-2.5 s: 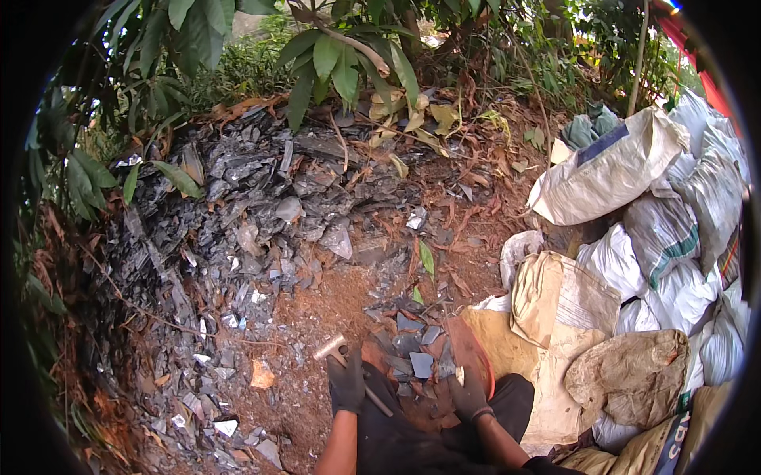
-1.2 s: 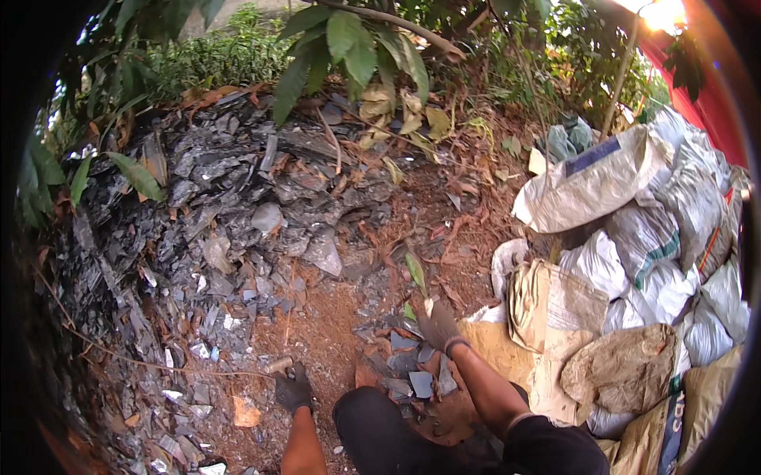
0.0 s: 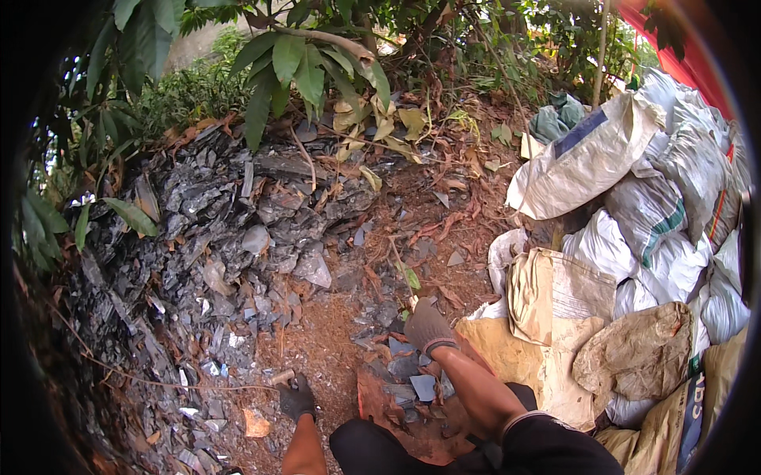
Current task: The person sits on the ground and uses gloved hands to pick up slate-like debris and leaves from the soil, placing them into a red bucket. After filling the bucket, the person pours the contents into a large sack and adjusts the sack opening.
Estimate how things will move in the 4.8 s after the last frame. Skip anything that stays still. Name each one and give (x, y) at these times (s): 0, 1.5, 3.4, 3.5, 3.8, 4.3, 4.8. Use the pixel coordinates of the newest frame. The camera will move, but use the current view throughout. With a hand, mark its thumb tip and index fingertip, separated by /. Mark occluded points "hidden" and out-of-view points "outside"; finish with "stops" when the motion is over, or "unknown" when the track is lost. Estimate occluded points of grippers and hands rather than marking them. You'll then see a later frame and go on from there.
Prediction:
small hammer: (288, 385) (291, 383) (401, 277) (402, 264) (402, 273) (403, 288) (404, 302)
metal hand rake with pale handle: (405, 283) (453, 375) (431, 429) stops
left hand: (300, 376)/(287, 385) (304, 373)/(289, 382) (376, 432)/(341, 418) (376, 434)/(341, 420) (376, 438)/(342, 425) (382, 438)/(353, 425) (382, 435)/(352, 421)
right hand: (414, 313)/(420, 317) (471, 412)/(480, 407) (400, 320)/(400, 319) (394, 309)/(394, 307) (362, 299)/(369, 298) (362, 298)/(370, 298) (404, 332)/(410, 338)

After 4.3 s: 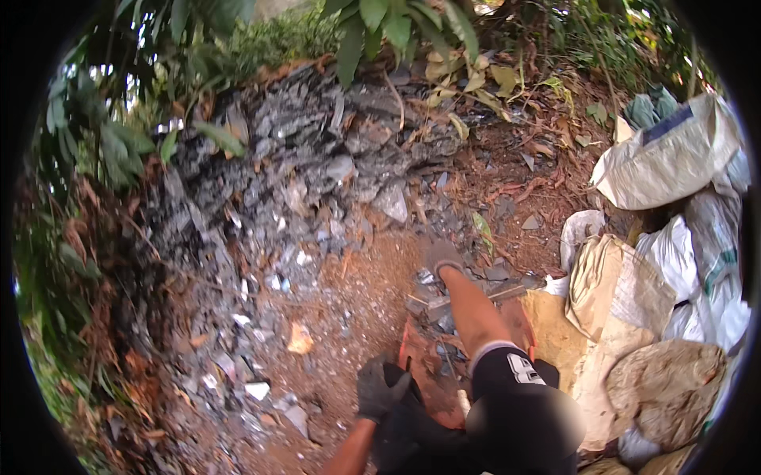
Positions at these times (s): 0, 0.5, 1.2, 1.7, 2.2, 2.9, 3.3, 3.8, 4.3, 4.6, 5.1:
small hammer: (469, 234) (468, 248) (443, 218) (467, 231) (469, 225) (342, 309) (341, 314) (348, 319) (350, 323) (344, 320) (339, 322)
metal hand rake with pale handle: (458, 386) (458, 386) (458, 386) (458, 386) (458, 386) (465, 376) (487, 341) (469, 353) stops
left hand: (411, 377)/(388, 356) (412, 373)/(389, 353) (410, 373)/(388, 353) (412, 371)/(391, 350) (413, 368)/(390, 346) (353, 312)/(364, 325) (347, 321)/(343, 329) (351, 329)/(345, 333) (350, 334)/(343, 337) (349, 328)/(340, 332) (345, 331)/(337, 335)
right hand: (430, 238)/(438, 240) (462, 277)/(467, 285) (449, 240)/(455, 243) (466, 252)/(470, 257) (441, 258)/(447, 263) (462, 401)/(472, 392) (479, 371)/(493, 363) (452, 186)/(485, 154) (475, 180)/(482, 179) (455, 189)/(460, 188) (490, 214)/(500, 214)

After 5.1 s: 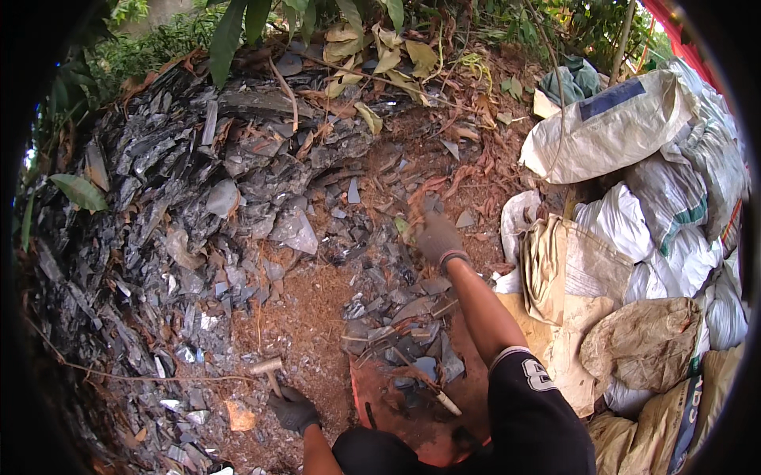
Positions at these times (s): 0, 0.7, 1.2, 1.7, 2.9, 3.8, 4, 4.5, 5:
small hammer: (272, 378) (264, 384) (255, 385) (254, 389) (256, 379) (264, 378) (274, 376) (283, 356) outside
bunch of dry leaves and twigs: hidden hidden hidden (485, 145) (480, 175) (462, 242) (451, 255) (528, 246) (360, 317)
left hand: (283, 387)/(275, 393) (279, 395)/(265, 399) (276, 402)/(262, 403) (273, 402)/(258, 403) (276, 395)/(259, 398) (278, 389)/(269, 394) (284, 387)/(275, 390) (292, 369)/(282, 368) outside
right hand: (424, 222)/(433, 219) (438, 180)/(445, 156) (498, 142)/(515, 131) (459, 170)/(488, 154) (485, 180)/(496, 166) (470, 250)/(467, 237) (463, 257)/(462, 244) (533, 243)/(535, 232) (338, 368)/(346, 377)

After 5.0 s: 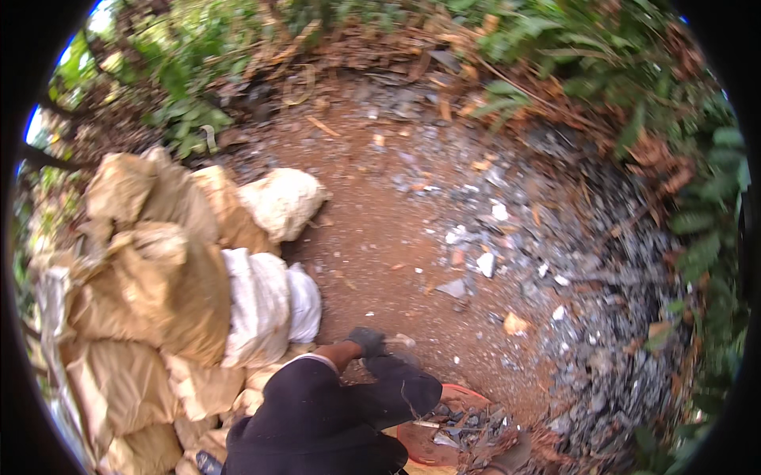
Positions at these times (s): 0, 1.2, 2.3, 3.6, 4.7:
small hammer: (394, 341) hidden (321, 266) (330, 256) hidden
bunch of dry leaves and twigs: (537, 451) (438, 172) (238, 157) (329, 244) (276, 213)
small white woven sack: (283, 203) (260, 168) (284, 238) (307, 234) (280, 206)
left hand: (382, 349)/(377, 344) (274, 204)/(273, 211) (321, 264)/(320, 255) (321, 262)/(324, 262) (315, 261)/(308, 261)
right hand: (527, 430)/(522, 430) (419, 192)/(430, 191) (246, 163)/(243, 162) (330, 236)/(333, 232) (273, 240)/(270, 236)

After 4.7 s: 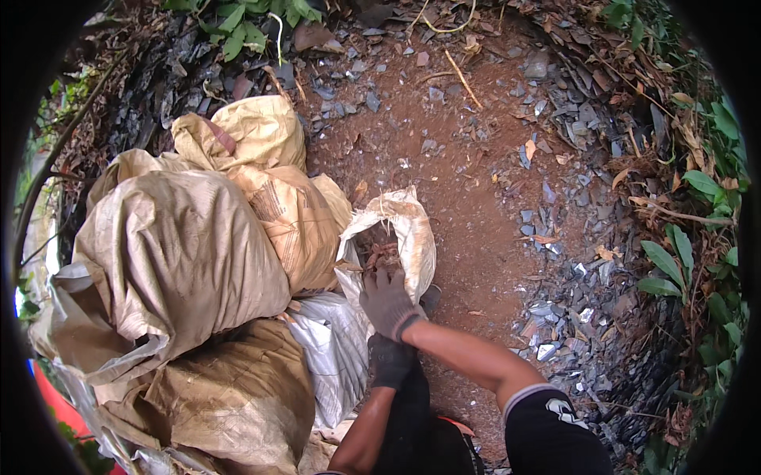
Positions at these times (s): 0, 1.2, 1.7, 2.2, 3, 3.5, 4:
small hammer: hidden (483, 398) (493, 409) (498, 416) stops
metal hand rake with pale handle: hidden (432, 433) (431, 442) (431, 451) (428, 461) (439, 460) (414, 460)
left hand: (412, 340)/(402, 328) (479, 404)/(483, 393) (506, 410)/(513, 402) (494, 415)/(504, 414) stops
right hand: (369, 304)/(363, 287) (417, 434)/(410, 430) (441, 431)/(434, 427) (434, 448)/(429, 448) (425, 457)/(420, 458) (431, 454)/(425, 456) (423, 447)/(421, 445)

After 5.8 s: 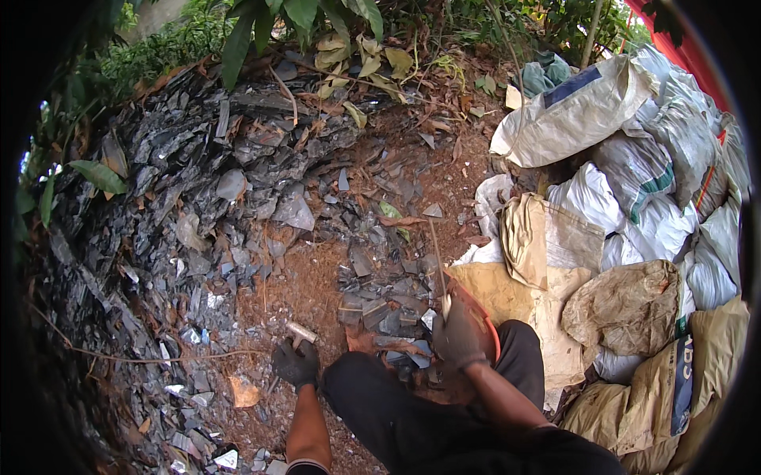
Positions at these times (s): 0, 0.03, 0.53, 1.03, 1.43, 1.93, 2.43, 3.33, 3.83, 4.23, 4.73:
metal hand rake with pale handle: (440, 271) (441, 265) (432, 298) (435, 236) (398, 204) (384, 215) (382, 267) (386, 229) (396, 200) (412, 251) (408, 192)
right hand: (439, 320)/(449, 310) (439, 311)/(449, 302) (442, 346)/(449, 335) (436, 277)/(447, 279) (391, 246)/(396, 242) (383, 239)/(389, 238) (395, 304)/(403, 299) (398, 256)/(405, 251) (423, 226)/(427, 220) (431, 297)/(440, 290) (419, 240)/(425, 237)

